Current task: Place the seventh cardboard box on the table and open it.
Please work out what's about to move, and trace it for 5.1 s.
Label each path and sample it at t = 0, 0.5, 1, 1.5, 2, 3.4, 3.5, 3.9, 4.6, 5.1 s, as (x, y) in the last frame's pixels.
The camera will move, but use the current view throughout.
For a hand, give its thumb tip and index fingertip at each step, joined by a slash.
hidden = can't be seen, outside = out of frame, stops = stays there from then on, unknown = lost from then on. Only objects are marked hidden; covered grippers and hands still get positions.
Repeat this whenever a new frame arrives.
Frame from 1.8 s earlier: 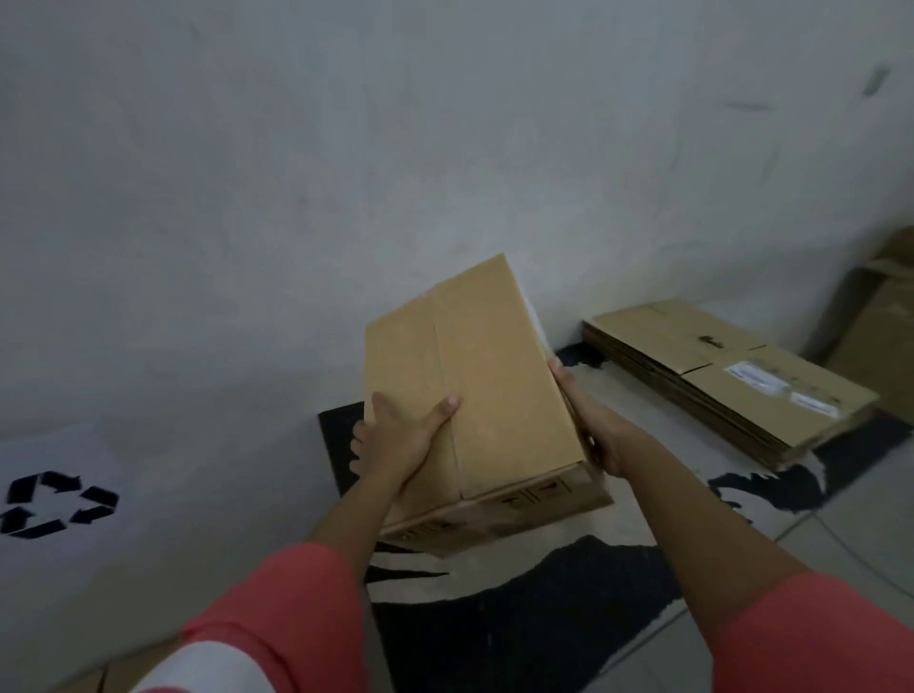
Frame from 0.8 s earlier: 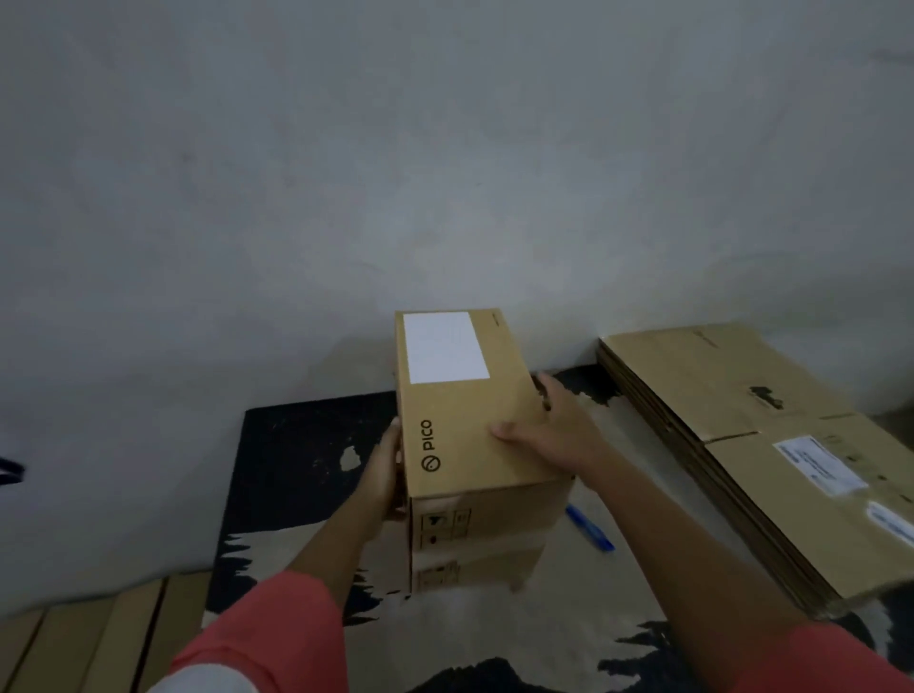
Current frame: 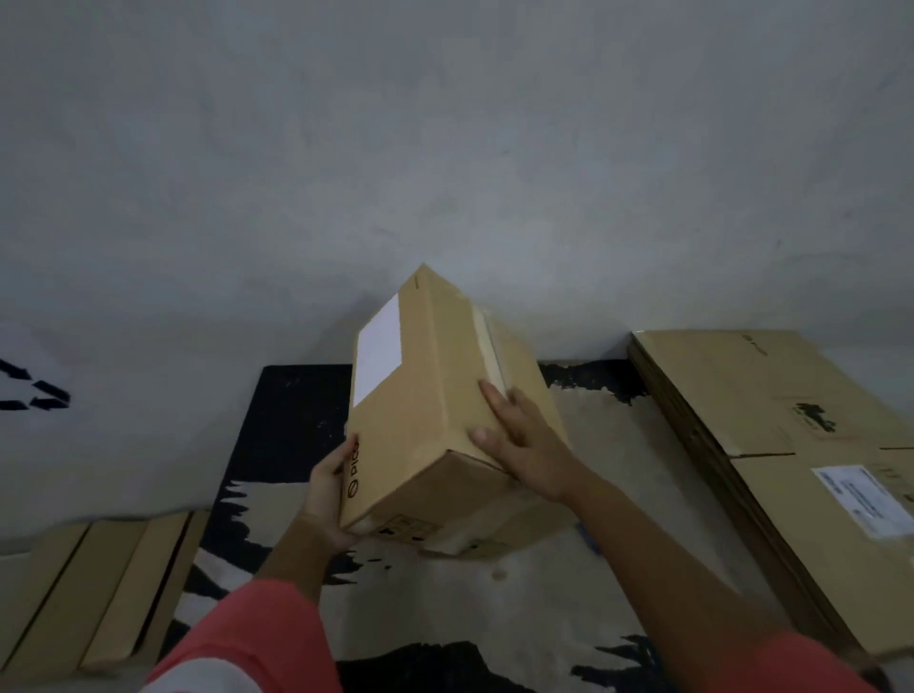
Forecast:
PICO cardboard box with white labels: (450, 421) (400, 439) (404, 444) (415, 452) (418, 455) (402, 454) (403, 454) (411, 457) stops
blue utility knife: (588, 539) (588, 539) (574, 511) (562, 486) (513, 343) (381, 400) (386, 420) (414, 576) (444, 608) (419, 599)
left hand: (360, 438)/(390, 444) (295, 402)/(304, 430) (426, 411)/(397, 369) (437, 419)/(403, 378) (401, 396)/(395, 374) (396, 406)/(388, 369) (396, 407)/(387, 369) (396, 411)/(387, 370) (386, 546)/(393, 434) (382, 534)/(391, 438)
right hand: (465, 428)/(475, 376) (324, 495)/(359, 423) (498, 400)/(495, 395) (562, 501)/(568, 501) (517, 353)/(528, 369) (410, 385)/(421, 385) (411, 401)/(424, 401) (428, 523)/(450, 547) (444, 575)/(476, 590) (423, 561)/(456, 586)

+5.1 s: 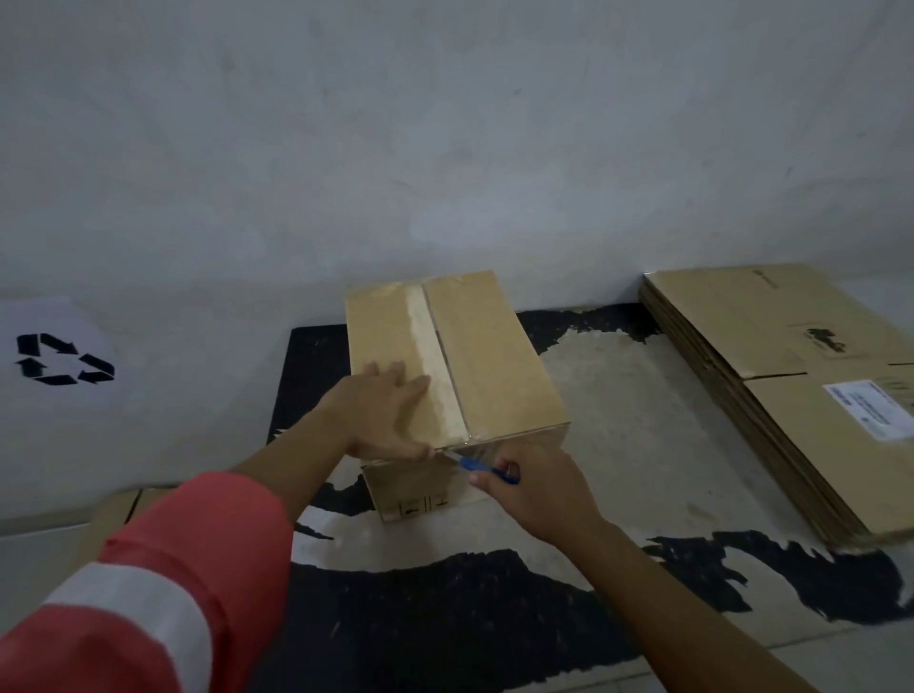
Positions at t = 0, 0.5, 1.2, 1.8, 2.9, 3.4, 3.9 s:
PICO cardboard box with white labels: (450, 390) (449, 387) (450, 392) (452, 384) (459, 366) stops
blue utility knife: (483, 467) (503, 454) (532, 404) (444, 281) (521, 366) (527, 359) (535, 428)
left hand: (429, 451)/(428, 371) (438, 462)/(428, 373) (477, 409)/(429, 371) (485, 453)/(453, 364) (437, 344)/(407, 294) (466, 367)/(438, 347) (457, 431)/(436, 383)
right hand: (470, 468)/(502, 485) (494, 457)/(526, 479) (511, 412)/(550, 418) (429, 309)/(442, 274) (507, 399)/(535, 370) (499, 383)/(513, 381) (527, 436)/(537, 435)

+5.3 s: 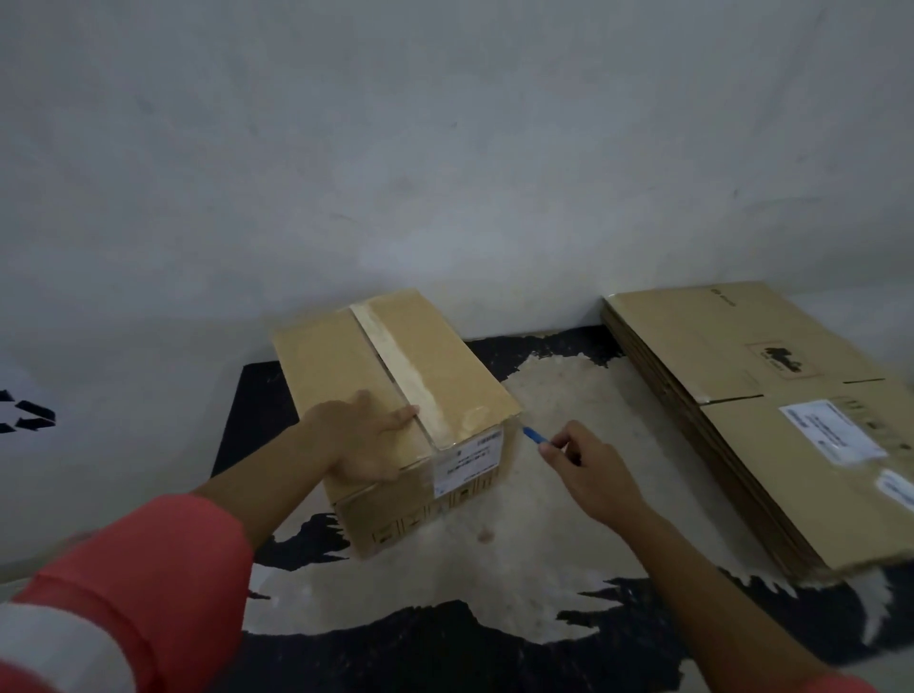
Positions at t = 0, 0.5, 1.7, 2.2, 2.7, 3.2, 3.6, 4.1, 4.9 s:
PICO cardboard box with white labels: (400, 414) (402, 398) (393, 409) (405, 408) (391, 411) (392, 420) (391, 422) (386, 451) (392, 413)
blue utility knife: (540, 440) (551, 422) hidden (553, 479) stops
left hand: (408, 474)/(417, 402) (421, 448)/(394, 396) (383, 403)/(361, 362) (411, 407)/(363, 361) (268, 357)/(256, 288) (281, 399)/(278, 398) (288, 397)/(293, 395) (336, 529)/(317, 402) (343, 333)/(321, 271)
right hand: (541, 443)/(552, 454) (560, 432)/(568, 449) (376, 371)/(426, 341) (467, 297)/(466, 322) (539, 327)/(538, 325) (485, 374)/(501, 370) (484, 370)/(500, 356) (477, 478)/(500, 365) (502, 376)/(567, 349)

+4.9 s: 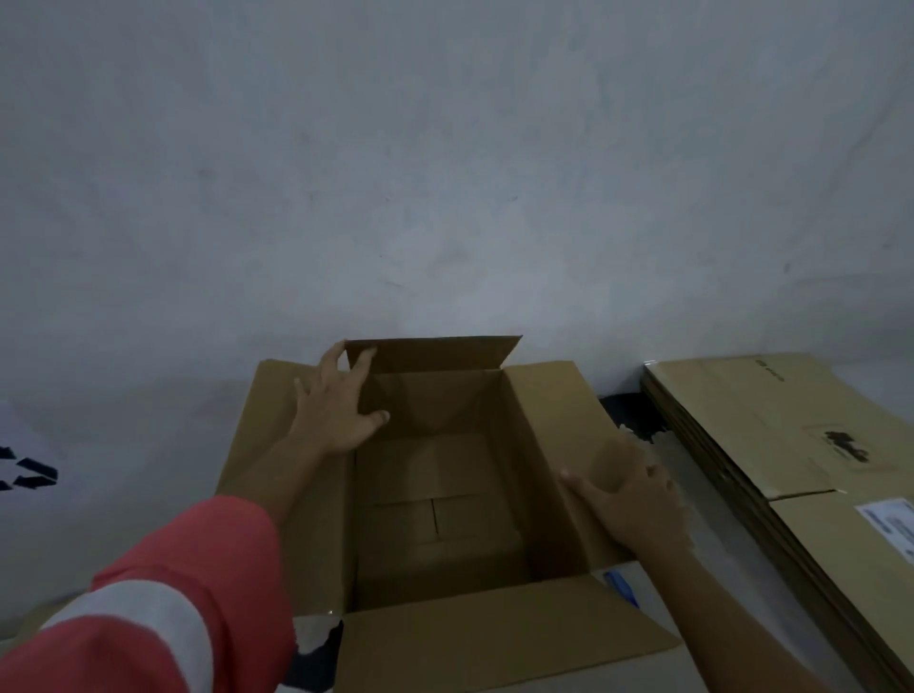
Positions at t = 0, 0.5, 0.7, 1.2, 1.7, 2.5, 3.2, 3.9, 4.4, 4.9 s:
PICO cardboard box with white labels: (443, 507) (446, 508) (456, 509) (484, 466) (477, 530) (473, 515) (460, 539) (454, 528) (441, 531) (456, 565)
left hand: (390, 412)/(369, 343) (393, 413)/(353, 363) (402, 407)/(354, 364) (520, 294)/(476, 298) (424, 373)/(437, 367) (334, 382)/(340, 363) (549, 359)/(412, 343) (499, 363)/(385, 308) (509, 368)/(373, 304) (495, 394)/(374, 367)
right hand: (566, 471)/(632, 438) (578, 475)/(618, 441) (609, 466)/(634, 449) (622, 347)/(607, 339) (424, 388)/(426, 407) (600, 457)/(616, 470) (476, 427)/(493, 397) (583, 642)/(575, 621) (538, 415)/(535, 424) (487, 359)/(488, 369)

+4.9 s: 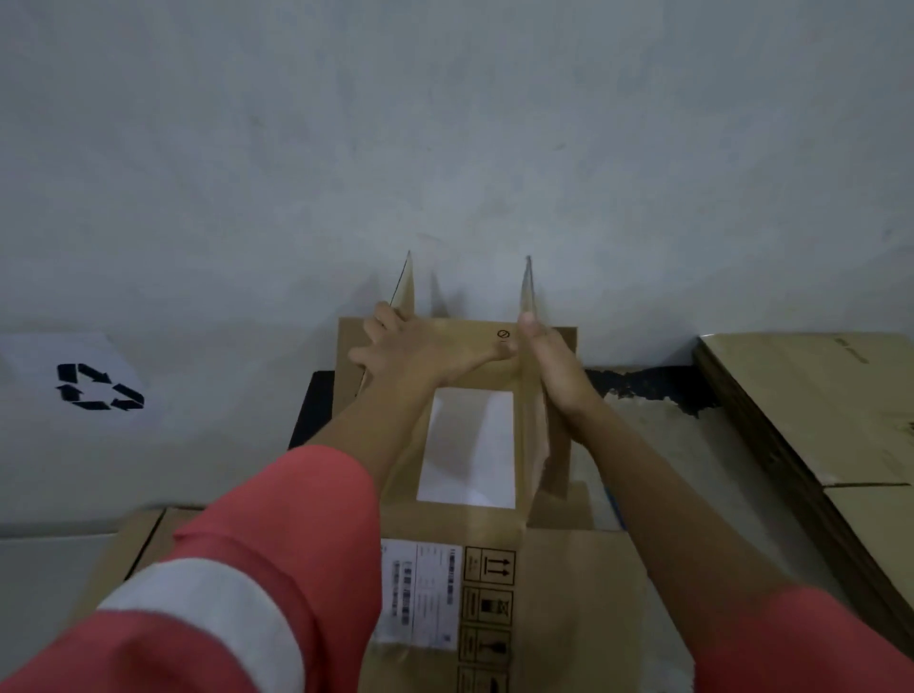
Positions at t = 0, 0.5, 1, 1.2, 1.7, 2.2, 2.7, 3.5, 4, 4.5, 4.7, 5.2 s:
PICO cardboard box with white labels: (471, 507) (454, 515) (445, 529) (442, 527) (445, 534) (443, 538) (537, 511) outside outside outside outside outside
left hand: (520, 347)/(405, 315) (410, 445)/(346, 380) (388, 470)/(325, 438) (385, 470)/(297, 462) (374, 509)/(286, 500) (361, 507)/(307, 498) (426, 454)/(380, 437) (827, 418)/(746, 386) (880, 429)/(791, 413) (858, 441)/(773, 425) (840, 445)/(780, 435) (845, 443)/(756, 422)
right hand: (514, 310)/(519, 325) (537, 422)/(554, 401) (537, 457)/(557, 438) (519, 485)/(571, 460) (520, 509)/(589, 492) (525, 502)/(590, 472) (618, 461)/(678, 427) outside outside outside outside outside

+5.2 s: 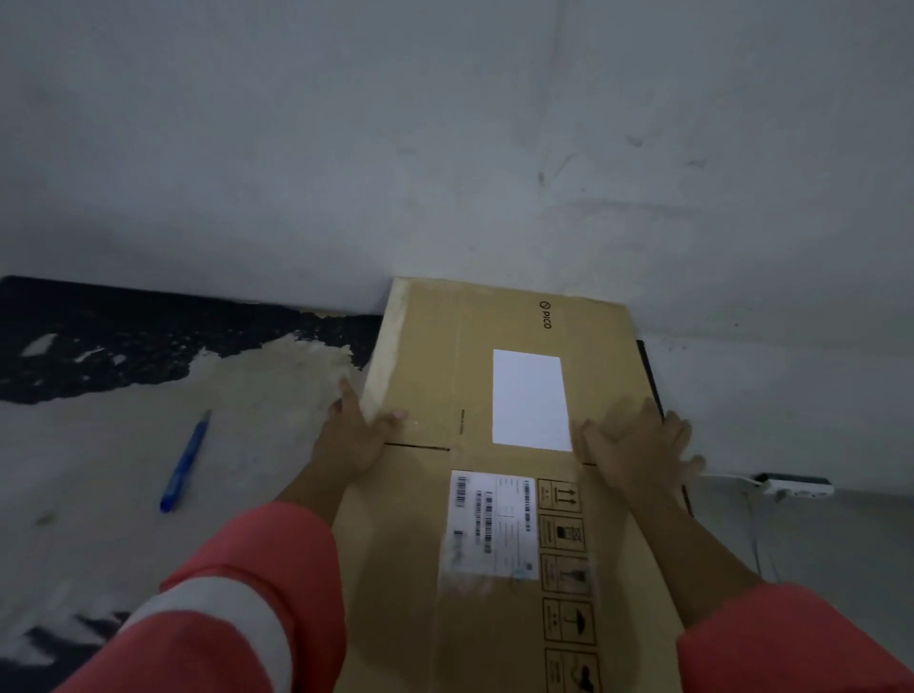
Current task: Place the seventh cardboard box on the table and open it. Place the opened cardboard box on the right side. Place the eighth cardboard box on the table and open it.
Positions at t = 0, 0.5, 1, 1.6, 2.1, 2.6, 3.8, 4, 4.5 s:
PICO cardboard box with white labels: (511, 476) (466, 460) (466, 460) hidden hidden hidden hidden hidden hidden
plain brown cardboard box: outside outside outside outside outside outside (16, 473) outside outside
left hand: (404, 406)/(337, 374) (111, 418)/(84, 384) outside outside outside outside (16, 472)/outside outside outside
right hand: (583, 420)/(651, 401) (310, 390)/(367, 365) outside/(54, 320) outside outside outside (32, 480)/(73, 479) (9, 477)/(55, 477) outside

